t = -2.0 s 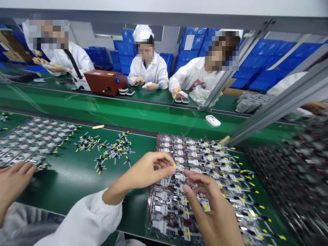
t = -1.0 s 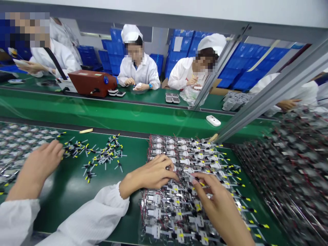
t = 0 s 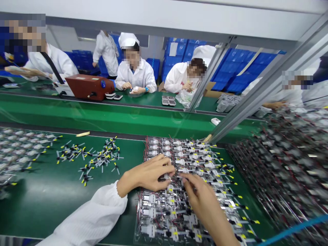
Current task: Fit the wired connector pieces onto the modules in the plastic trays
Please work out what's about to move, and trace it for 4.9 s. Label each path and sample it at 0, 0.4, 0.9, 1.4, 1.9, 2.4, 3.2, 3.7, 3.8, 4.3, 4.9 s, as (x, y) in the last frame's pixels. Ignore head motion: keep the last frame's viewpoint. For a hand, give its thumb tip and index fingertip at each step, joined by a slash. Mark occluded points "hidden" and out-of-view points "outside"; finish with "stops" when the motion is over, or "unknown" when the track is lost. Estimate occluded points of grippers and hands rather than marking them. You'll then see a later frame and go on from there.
left hand: (168, 180)/(170, 178) (170, 180)/(173, 173) (171, 183)/(171, 175) (171, 183)/(171, 177) (172, 181)/(172, 177) (172, 182)/(172, 178) (172, 183)/(173, 177) (174, 185)/(174, 178) (174, 185)/(174, 178) (163, 173)/(165, 167) (114, 173)/(115, 173)
right hand: (185, 179)/(178, 176) (179, 176)/(175, 176) (177, 176)/(173, 179) (176, 175)/(173, 179) (176, 176)/(173, 180) (175, 176)/(172, 181) (178, 177)/(174, 179) (176, 177)/(173, 182) (176, 177)/(173, 182) (197, 176)/(195, 172) (201, 187)/(200, 182)

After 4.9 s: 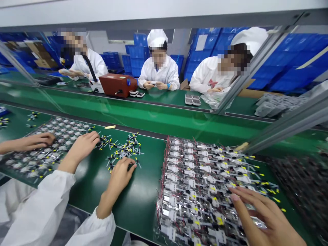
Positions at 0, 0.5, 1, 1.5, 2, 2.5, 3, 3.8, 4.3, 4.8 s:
black connector piece with grey leads and yellow tab: (132, 165) (194, 189) (202, 195) (204, 189) (187, 182) (185, 174) (178, 174) (177, 176) stops
left hand: (135, 165)/(135, 165) (187, 188)/(190, 190) (195, 196)/(198, 198) (175, 166)/(180, 169) (164, 175)/(178, 181) (166, 176)/(176, 178) (174, 180)/(177, 174) (175, 181)/(177, 175) (175, 181)/(177, 176) (176, 181)/(177, 178)
right hand: (236, 201)/(231, 194) (204, 197)/(198, 185) (210, 198)/(206, 184) (203, 189)/(198, 189) (194, 184)/(190, 183) (192, 177)/(188, 176) (183, 175)/(178, 177) (179, 176)/(177, 179) stops

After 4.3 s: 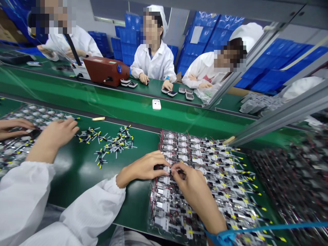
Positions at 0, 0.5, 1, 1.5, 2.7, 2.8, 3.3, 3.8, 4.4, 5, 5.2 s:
black connector piece with grey leads and yellow tab: hidden hidden hidden hidden (131, 145) (133, 149) (137, 159) (150, 149) (201, 156) (197, 158) (205, 161)
left hand: (169, 175)/(171, 170) (170, 175)/(171, 172) (171, 175)/(171, 170) (170, 175)/(171, 171) (134, 143)/(132, 146) (137, 148)/(133, 149) (135, 159)/(140, 158) (154, 147)/(153, 150) (205, 157)/(198, 155) (194, 156)/(192, 154) (182, 160)/(188, 164)
right hand: (175, 170)/(171, 173) (174, 171)/(170, 173) (175, 170)/(171, 172) (175, 171)/(170, 173) (197, 175)/(196, 171) (199, 175)/(197, 171) (203, 176)/(201, 172) (209, 178)/(201, 172) (208, 169)/(202, 155) (207, 160)/(199, 161) (212, 160)/(205, 159)

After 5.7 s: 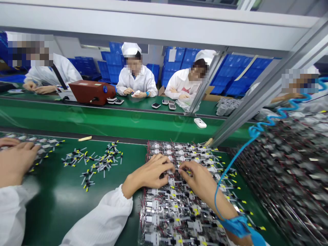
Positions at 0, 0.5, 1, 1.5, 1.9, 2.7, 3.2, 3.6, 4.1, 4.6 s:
left hand: (167, 175)/(174, 173) (172, 175)/(174, 168) (169, 172)/(173, 167) (171, 175)/(174, 168) (172, 175)/(176, 168) stops
right hand: (182, 170)/(179, 172) (177, 170)/(175, 171) (176, 172)/(173, 174) (177, 170)/(174, 172) (179, 171)/(176, 173) (179, 171)/(177, 174) (178, 171)/(176, 174) stops

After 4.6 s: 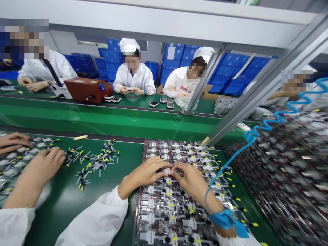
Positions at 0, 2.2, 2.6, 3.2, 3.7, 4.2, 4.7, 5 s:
black connector piece with grey leads and yellow tab: hidden (122, 156) (153, 164) (157, 168) (160, 168) (159, 169) (155, 170) (155, 169)
left hand: (169, 175)/(173, 169) (109, 150)/(108, 150) (149, 163)/(150, 163) (156, 169)/(155, 166) (145, 171)/(155, 174) (143, 172)/(155, 173) (152, 175)/(154, 170) (153, 176)/(155, 169)

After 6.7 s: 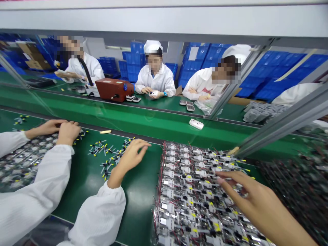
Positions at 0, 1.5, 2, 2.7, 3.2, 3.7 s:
black connector piece with grey leads and yellow tab: hidden (158, 154) (198, 162) (198, 170) (191, 166) (189, 167)
left hand: (146, 150)/(150, 149) (157, 151)/(154, 154) (197, 162)/(193, 161) (177, 167)/(188, 172) (184, 170)/(190, 168) (188, 172)/(190, 166)
right hand: (218, 179)/(215, 177) (191, 172)/(183, 161) (201, 167)/(196, 164) (204, 169)/(201, 169) (196, 167)/(192, 168) (194, 167)/(190, 168)

